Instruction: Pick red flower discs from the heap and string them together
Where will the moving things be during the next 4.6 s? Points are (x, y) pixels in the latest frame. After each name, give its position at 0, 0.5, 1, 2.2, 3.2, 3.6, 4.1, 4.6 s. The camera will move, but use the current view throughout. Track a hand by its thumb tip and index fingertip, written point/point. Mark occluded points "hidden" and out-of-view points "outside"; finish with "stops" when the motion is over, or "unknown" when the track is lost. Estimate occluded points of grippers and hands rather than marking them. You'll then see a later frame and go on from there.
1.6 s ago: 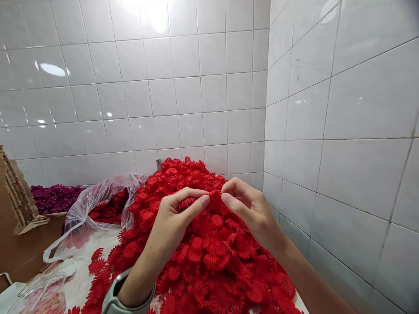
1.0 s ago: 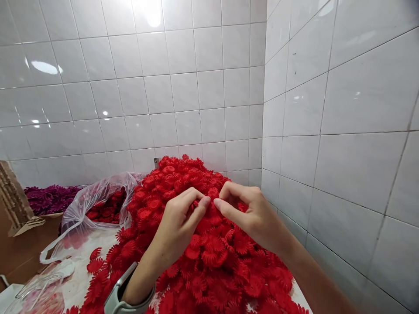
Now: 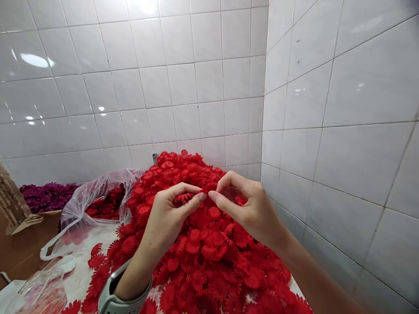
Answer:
bunch of red flower discs: (207, 194) (211, 196) (214, 182) (207, 189) (213, 196) (213, 199) (197, 190) (204, 188)
left hand: (206, 193)/(205, 197) (213, 200)/(214, 203) (186, 182)/(180, 187) (204, 187)/(204, 192) (214, 201)/(208, 210) (208, 196)/(202, 212) (191, 182)/(190, 195) (195, 187)/(199, 188)
right hand: (210, 192)/(222, 203) (209, 195)/(215, 202) (216, 183)/(223, 185) (210, 187)/(215, 194) (209, 199)/(231, 216) (220, 189)/(228, 220) (206, 188)/(230, 199) (207, 185)/(232, 199)

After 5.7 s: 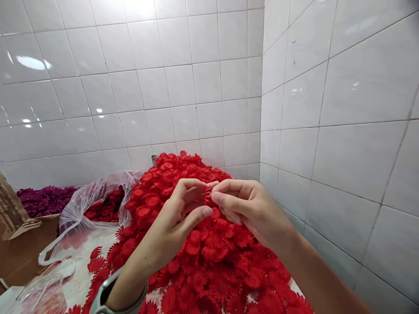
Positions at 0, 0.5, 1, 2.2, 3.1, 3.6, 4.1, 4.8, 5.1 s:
bunch of red flower discs: (208, 195) (210, 197) (210, 196) (204, 192) (204, 200) (214, 186) (203, 198) (207, 204) (217, 200)
left hand: (212, 203)/(211, 190) (217, 205)/(214, 192) (207, 194)/(205, 189) (195, 195)/(189, 206) (214, 204)/(210, 225) (192, 189)/(199, 184) (211, 201)/(211, 201) (217, 210)/(217, 225) (207, 198)/(201, 217)
right hand: (211, 193)/(209, 202) (211, 197)/(213, 208) (214, 193)/(218, 201) (213, 181)/(218, 200) (205, 198)/(216, 220) (218, 172)/(225, 198) (208, 187)/(222, 210) (211, 197)/(230, 226) (225, 182)/(234, 218)

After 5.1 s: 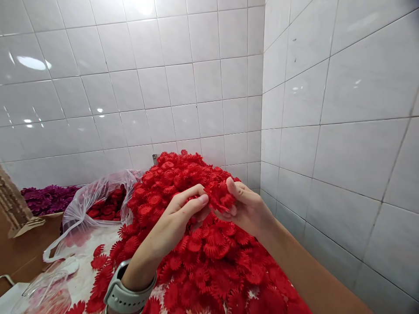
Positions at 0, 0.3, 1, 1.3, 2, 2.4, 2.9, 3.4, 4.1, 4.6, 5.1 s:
bunch of red flower discs: (219, 197) (221, 190) (215, 196) (222, 189) (210, 193) (215, 199) (213, 195) (228, 184) (221, 187) (212, 192) (211, 208)
left hand: (209, 196)/(203, 214) (197, 188)/(190, 202) (205, 192)/(206, 210) (203, 191)/(201, 207) (210, 196)/(203, 213) (211, 200)/(202, 218) (209, 197)/(207, 216) (193, 204)/(184, 213) (196, 198)/(189, 209) (208, 191)/(208, 203) (216, 198)/(205, 216)
right hand: (227, 179)/(236, 215) (225, 171)/(237, 202) (217, 185)/(230, 210) (228, 175)/(243, 199) (208, 193)/(222, 215) (218, 196)/(220, 215) (213, 198)/(227, 216) (230, 178)/(246, 196) (223, 181)/(236, 197) (210, 192)/(234, 212) (205, 221)/(232, 225)

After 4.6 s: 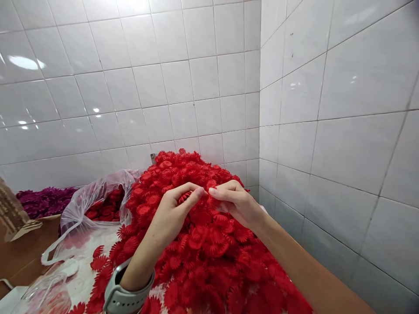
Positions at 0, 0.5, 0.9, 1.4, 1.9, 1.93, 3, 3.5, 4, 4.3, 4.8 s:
bunch of red flower discs: (209, 191) (208, 206) (208, 202) (209, 193) (208, 190) (209, 190) (208, 190) (209, 188) (207, 187) (212, 187) (203, 186)
left hand: (206, 190)/(206, 202) (213, 197)/(203, 215) (207, 191)/(203, 212) (208, 192)/(202, 208) (208, 192)/(205, 197) (209, 193)/(206, 197) (206, 192)/(207, 191) (205, 190)/(200, 191) (204, 189)/(202, 198) (185, 179)/(182, 190) (196, 184)/(191, 195)
right hand: (207, 191)/(232, 210) (203, 220)/(230, 223) (207, 209)/(226, 225) (212, 189)/(237, 203) (209, 191)/(229, 208) (209, 190)/(229, 207) (214, 192)/(215, 209) (208, 192)/(223, 208) (210, 192)/(223, 207) (214, 184)/(225, 200) (209, 179)/(218, 200)

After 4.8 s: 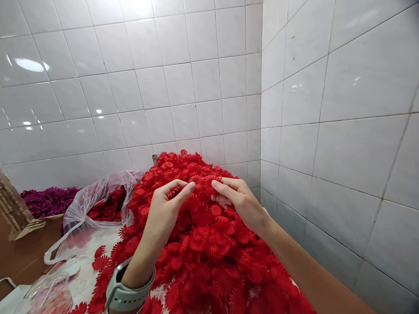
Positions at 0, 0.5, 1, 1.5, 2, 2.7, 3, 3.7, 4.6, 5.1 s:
bunch of red flower discs: (205, 187) (206, 189) (197, 193) (205, 191) (209, 196) (206, 190) (200, 195) (202, 193) (205, 195) (208, 193)
left hand: (198, 185)/(193, 196) (203, 184)/(201, 189) (194, 177)/(199, 188) (204, 193)/(205, 188) (208, 198)/(208, 198) (196, 187)/(194, 194) (187, 186)/(189, 191) (202, 191)/(205, 195) (206, 193)/(209, 195) (205, 195)/(208, 202)
right hand: (211, 180)/(220, 201) (207, 182)/(225, 203) (193, 200)/(206, 214) (208, 191)/(215, 199) (211, 196)/(224, 212) (216, 184)/(226, 199) (207, 194)/(219, 206) (198, 191)/(207, 206) (203, 193)/(215, 204) (211, 192)/(221, 204)

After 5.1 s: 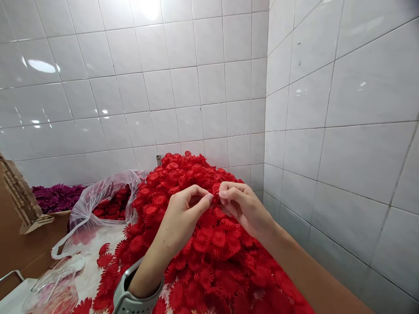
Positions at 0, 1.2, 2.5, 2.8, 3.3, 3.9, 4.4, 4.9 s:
bunch of red flower discs: (215, 193) (216, 189) (202, 193) (207, 196) (207, 198) (211, 196) (206, 193) (213, 204)
left hand: (213, 195)/(215, 202) (219, 194)/(214, 198) (208, 181)/(205, 210) (217, 185)/(193, 224) (208, 184)/(200, 233) (219, 195)/(214, 209) (212, 187)/(208, 211) (219, 190)/(199, 230)
right hand: (219, 192)/(229, 204) (216, 193)/(233, 212) (233, 177)/(235, 193) (219, 192)/(226, 203) (206, 207)/(221, 219) (218, 199)/(225, 211) (224, 182)/(228, 193) (213, 210)/(220, 216)

